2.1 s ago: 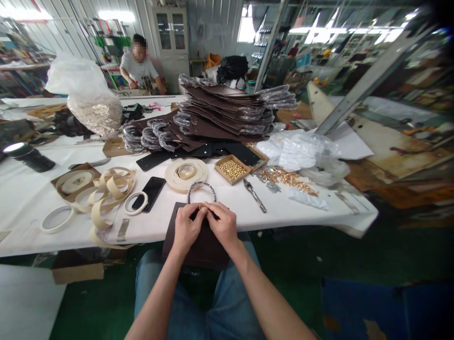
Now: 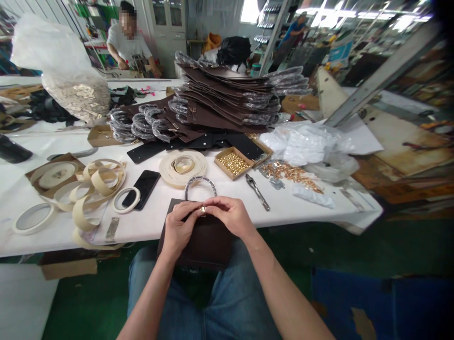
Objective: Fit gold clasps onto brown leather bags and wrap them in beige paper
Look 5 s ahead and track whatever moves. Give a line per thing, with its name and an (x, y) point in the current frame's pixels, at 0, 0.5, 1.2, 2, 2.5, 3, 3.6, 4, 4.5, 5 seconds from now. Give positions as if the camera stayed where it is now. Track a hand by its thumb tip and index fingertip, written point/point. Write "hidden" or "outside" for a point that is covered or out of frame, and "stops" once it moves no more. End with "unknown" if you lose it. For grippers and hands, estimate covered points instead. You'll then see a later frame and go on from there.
brown leather bag panel with handle and beige lining: (198, 238) (196, 240) (197, 243) (196, 245) (195, 247) (190, 256) (188, 252) stops
small gold clasp: (203, 210) (203, 208) (204, 212) (215, 208) hidden hidden hidden hidden (202, 217) (198, 218)
left hand: (201, 212)/(205, 207) (203, 210)/(206, 206) (202, 213)/(204, 214) (190, 214)/(195, 212) (184, 205)/(181, 207) (178, 216)/(162, 221) (178, 209)/(163, 219) (176, 204)/(166, 210) (182, 218)/(181, 213) (181, 218)/(180, 216)
right hand: (208, 208)/(206, 204) (208, 203)/(201, 201) (207, 215)/(206, 209) (216, 212)/(216, 208) (208, 237)/(200, 230) (186, 248)/(179, 248) (207, 219)/(208, 220) (206, 222)/(201, 220) (203, 220)/(200, 208) (199, 221)/(194, 222)

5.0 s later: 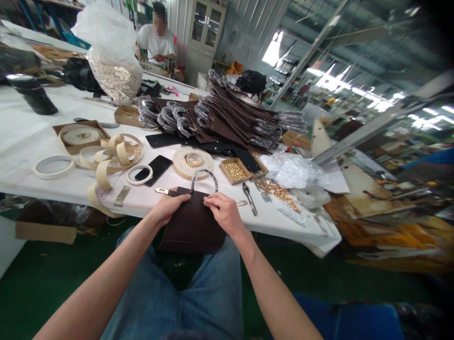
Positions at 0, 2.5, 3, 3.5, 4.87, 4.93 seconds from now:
brown leather bag panel with handle and beige lining: (192, 225) hidden (214, 233) (230, 238) (261, 335) (237, 310)
small gold clasp: (206, 200) hidden hidden hidden (292, 295) (274, 257)

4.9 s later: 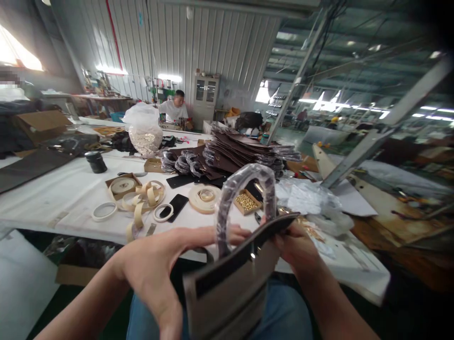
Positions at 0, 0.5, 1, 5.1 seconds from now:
brown leather bag panel with handle and beige lining: (234, 288) (216, 218) (216, 232) hidden
left hand: outside/(232, 231) (208, 191)/(204, 192) (205, 190)/(194, 187) unknown
right hand: (270, 236)/(262, 229) (226, 190)/(223, 190) (218, 191)/(220, 189) (340, 214)/(345, 215)

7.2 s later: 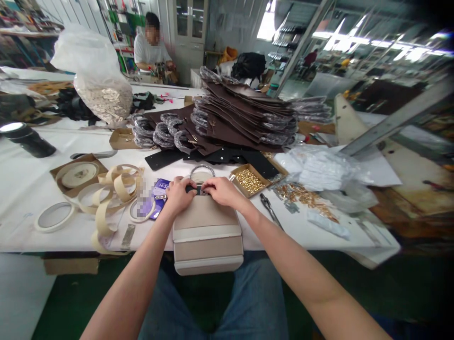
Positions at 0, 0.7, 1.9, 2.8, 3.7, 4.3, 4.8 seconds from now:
metal hand tool: (271, 212) (271, 212) (271, 212) (271, 212) (248, 188) (212, 182) (210, 183)
right hand: (207, 189)/(201, 190) (209, 190)/(202, 192) (210, 192)/(207, 183) (213, 191)/(210, 184) (250, 163)/(244, 179) (195, 162)/(203, 181) (192, 164)/(200, 182)

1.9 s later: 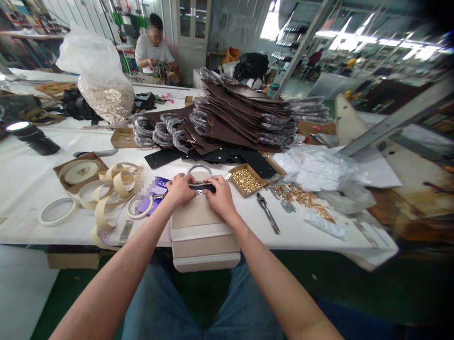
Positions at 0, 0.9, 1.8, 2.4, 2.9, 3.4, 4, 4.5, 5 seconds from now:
brown leather bag panel with handle and beige lining: (204, 227) (205, 232) (204, 223) (198, 221) (199, 222) (200, 221) (200, 222) (197, 222) (196, 222)
metal hand tool: (267, 213) (267, 213) (242, 186) (208, 180) (206, 181) (213, 179) (205, 178) (212, 182) (209, 178)
right hand: (207, 190)/(204, 181) (209, 189)/(206, 182) (241, 161)/(236, 177) (190, 161)/(198, 179) (188, 162)/(196, 180) (197, 159)/(205, 176) (188, 155)/(198, 164) (197, 161)/(204, 181) unknown

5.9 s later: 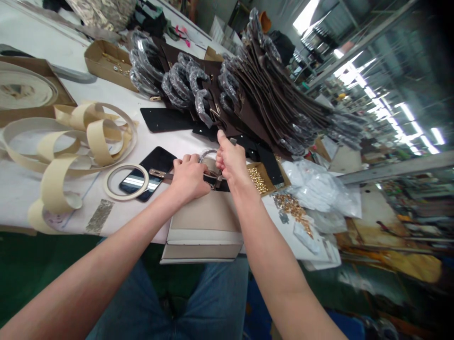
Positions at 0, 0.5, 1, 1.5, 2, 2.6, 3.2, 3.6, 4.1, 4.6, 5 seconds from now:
brown leather bag panel with handle and beige lining: (205, 218) (200, 218) (203, 221) (201, 219) (202, 219) (198, 220) (204, 218) (202, 220) (198, 221) (207, 224) (221, 237)
small silver backing plate: (213, 186) (211, 186) (212, 186) (212, 185) (211, 187) (210, 186) (210, 185) (210, 187) (212, 187) (214, 187) (224, 196)
metal hand tool: (223, 167) (231, 170) (241, 174) (233, 176) (219, 169) (235, 188) (221, 163) (220, 166) (222, 184) (292, 226) (299, 232)
left hand: (207, 182)/(207, 176) (205, 183)/(207, 178) (209, 183)/(205, 174) (207, 182)/(206, 174) (205, 183)/(205, 174) (206, 184)/(206, 175) (205, 183)/(206, 175) (203, 182)/(205, 176) (201, 181)/(204, 177) (207, 183)/(210, 175) (214, 195)/(211, 181)

